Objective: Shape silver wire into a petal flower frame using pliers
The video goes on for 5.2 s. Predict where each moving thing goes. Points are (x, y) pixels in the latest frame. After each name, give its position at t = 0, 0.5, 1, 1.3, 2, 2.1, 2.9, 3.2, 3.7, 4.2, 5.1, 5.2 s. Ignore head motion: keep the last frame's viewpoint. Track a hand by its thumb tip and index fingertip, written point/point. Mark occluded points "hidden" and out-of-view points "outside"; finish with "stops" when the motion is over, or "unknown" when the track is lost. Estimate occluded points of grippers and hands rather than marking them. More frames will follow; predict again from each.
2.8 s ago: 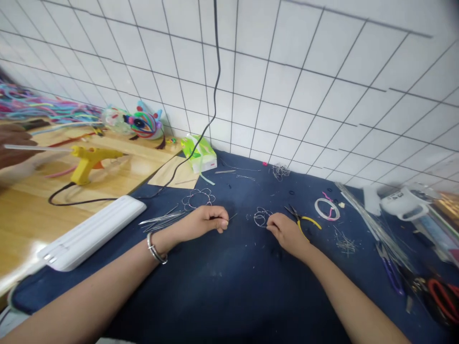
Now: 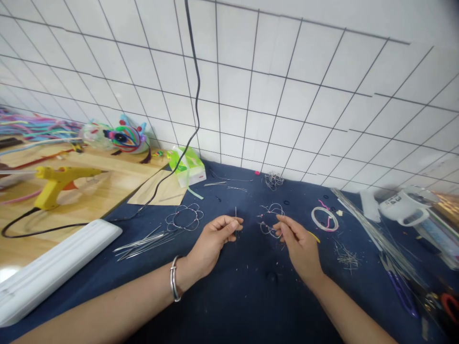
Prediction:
silver wire flower frame: (272, 221) (254, 232) (254, 232) (254, 232) (254, 232) (254, 232) (254, 232) (254, 232) (257, 235) (282, 184) (268, 185) (267, 185)
short silver wire piece: (236, 220) (242, 243) (250, 271) (252, 261) hidden hidden hidden (266, 249) hidden hidden hidden hidden
left hand: (238, 224)/(240, 227) (255, 258)/(252, 266) (255, 260)/(252, 272) (253, 259)/(250, 272) (252, 259)/(249, 269) (253, 259)/(249, 268) (249, 254)/(247, 266) (246, 240)/(245, 249) (250, 230)/(246, 231) (267, 181)/(263, 183) (258, 179)/(256, 183) (258, 179)/(255, 183)
right hand: (279, 230)/(273, 220) (259, 254)/(250, 248) (255, 254)/(257, 263) (256, 253)/(259, 265) (255, 254)/(257, 265) (255, 253)/(256, 264) (255, 248)/(254, 257) (278, 230)/(275, 234) (276, 231)/(275, 235) (307, 181)/(300, 186) (280, 191)/(280, 193) (279, 192)/(279, 194)

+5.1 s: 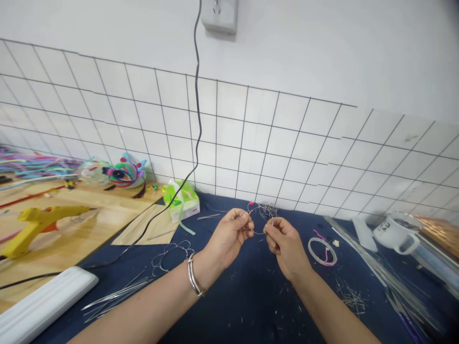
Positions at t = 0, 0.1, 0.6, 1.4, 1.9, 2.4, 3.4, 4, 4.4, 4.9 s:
silver wire flower frame: (260, 219) (259, 219) (261, 218) (257, 221) (255, 222) (253, 221) (253, 228) (258, 236) stops
left hand: (250, 214)/(248, 218) (249, 214)/(247, 218) (261, 232)/(259, 230) (254, 230)/(251, 232) (253, 229)/(250, 232) (252, 228)/(250, 230) (246, 224)/(249, 226) (252, 231)/(253, 234) stops

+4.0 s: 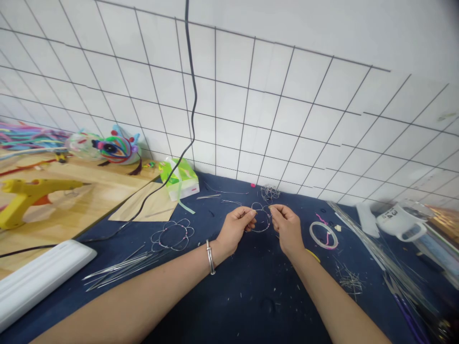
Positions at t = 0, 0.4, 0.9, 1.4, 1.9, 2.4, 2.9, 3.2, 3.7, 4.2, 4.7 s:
left hand: (255, 213)/(255, 216) (255, 213)/(255, 217) (255, 213)/(256, 217) (252, 211)/(256, 213) (267, 236)/(275, 212) (254, 207)/(255, 202) (253, 207)/(255, 210) (253, 208)/(255, 212) (253, 208)/(255, 210) (252, 207)/(254, 207) (253, 212)/(259, 207)

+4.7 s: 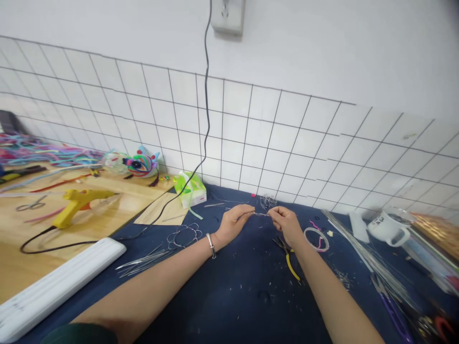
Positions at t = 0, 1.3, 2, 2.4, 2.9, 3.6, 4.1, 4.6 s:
silver wire flower frame: (261, 214) (256, 247) (242, 265) (246, 264) (242, 268) (251, 255) (247, 256) (245, 265)
left hand: (250, 214)/(255, 211) (237, 256)/(251, 251) (241, 250)/(241, 250) (240, 253)/(239, 254) (241, 251)/(241, 253) (242, 252)/(240, 251) (239, 250)/(237, 250) (239, 254)/(241, 257)
right hand: (272, 211)/(272, 217) (266, 244)/(267, 251) (253, 258)/(255, 263) (256, 255)/(258, 260) (253, 258)/(253, 265) (262, 244)/(262, 251) (259, 250)/(258, 256) (257, 251)/(255, 258)

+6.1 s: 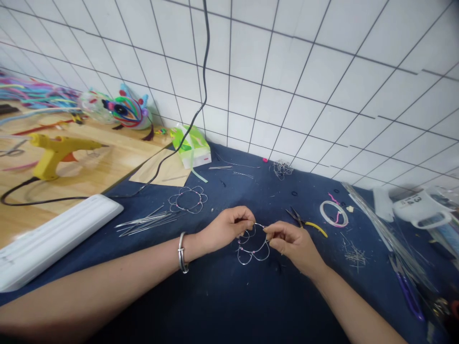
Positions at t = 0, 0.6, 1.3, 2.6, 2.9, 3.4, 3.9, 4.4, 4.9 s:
silver wire flower frame: (253, 243) (250, 249) (251, 244) (261, 240) (255, 248) (256, 244) (262, 232) (265, 239) (260, 244)
left hand: (251, 223)/(254, 226) (255, 230)/(262, 236) (253, 225)/(256, 229) (256, 229)/(254, 232) (258, 225)/(257, 229) (252, 222)/(251, 228) (253, 218)/(250, 225) (250, 232)/(251, 236) (254, 232)/(260, 230)
right hand: (270, 241)/(265, 232) (268, 245)/(263, 243) (265, 243)/(265, 235) (274, 232)/(268, 235) (269, 237)/(265, 242) (269, 231)/(264, 234) (274, 228)/(270, 230) (279, 224)/(274, 229) (271, 228)/(265, 232)

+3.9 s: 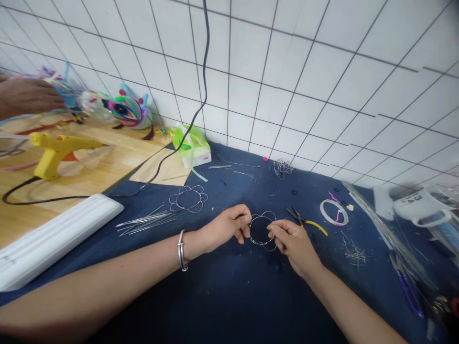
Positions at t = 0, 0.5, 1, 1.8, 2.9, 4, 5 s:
silver wire flower frame: (262, 230) (265, 238) (261, 243) (260, 215) (260, 219) (262, 216) (258, 224)
left hand: (253, 217)/(251, 223) (251, 231)/(251, 235) (254, 231)/(260, 228) (253, 213)/(250, 217) (254, 217)/(250, 221) (260, 229)/(257, 231) (251, 212)/(254, 220)
right hand: (274, 226)/(270, 229) (279, 223)/(274, 227) (271, 227)/(265, 231) (274, 228)/(272, 220) (279, 221)/(276, 218) (273, 228)/(270, 225) (273, 230)/(269, 225)

